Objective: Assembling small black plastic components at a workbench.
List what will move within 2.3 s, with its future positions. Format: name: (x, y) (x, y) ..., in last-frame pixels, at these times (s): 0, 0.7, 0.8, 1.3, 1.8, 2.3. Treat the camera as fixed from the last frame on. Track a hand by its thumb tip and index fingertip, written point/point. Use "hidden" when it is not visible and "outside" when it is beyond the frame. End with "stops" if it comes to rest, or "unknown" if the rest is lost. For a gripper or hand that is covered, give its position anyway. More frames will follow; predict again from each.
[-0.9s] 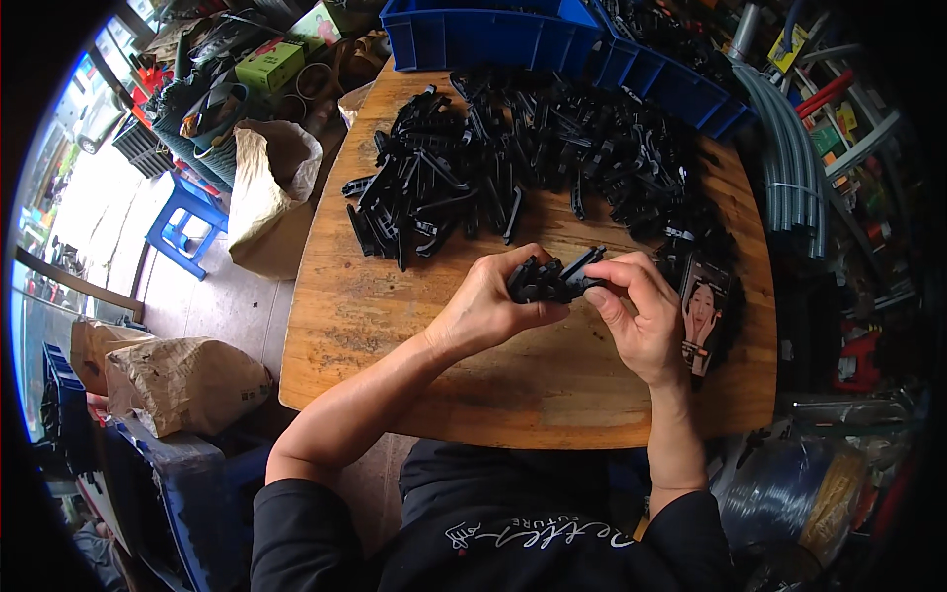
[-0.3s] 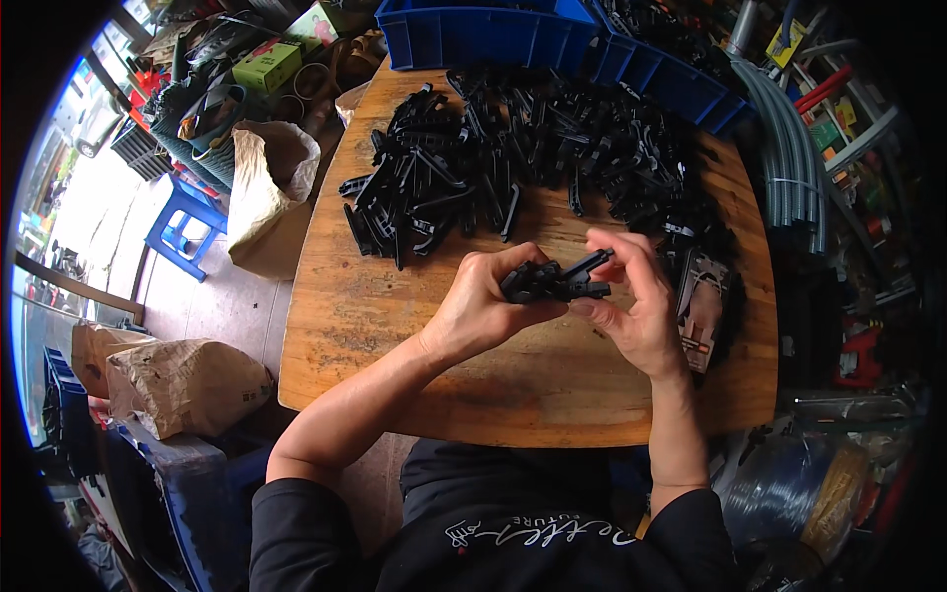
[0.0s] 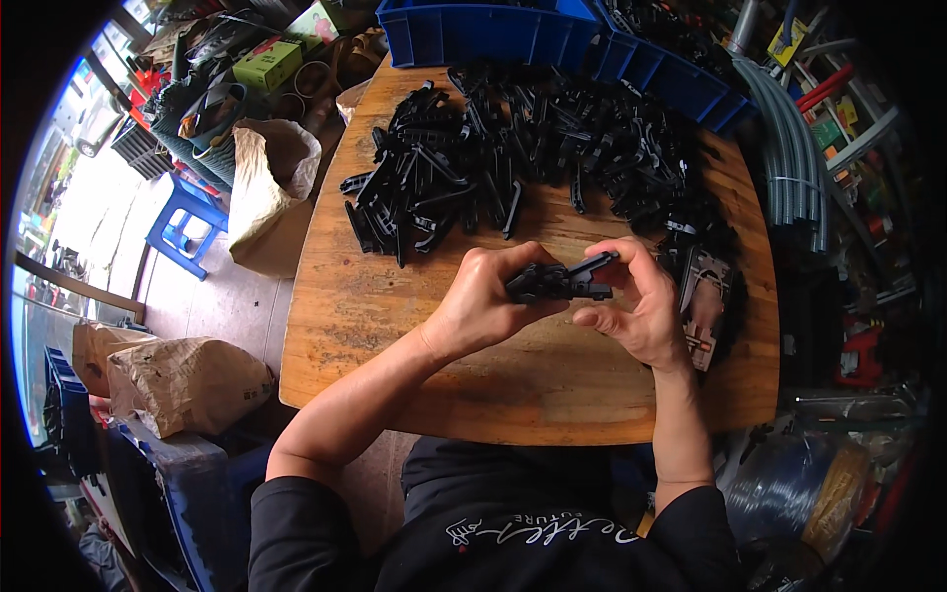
right hand: (573, 311)/(592, 256) (578, 301)/(593, 253) (580, 295)/(595, 255) (580, 294)/(592, 267) (574, 305)/(594, 246) (579, 308)/(594, 274)

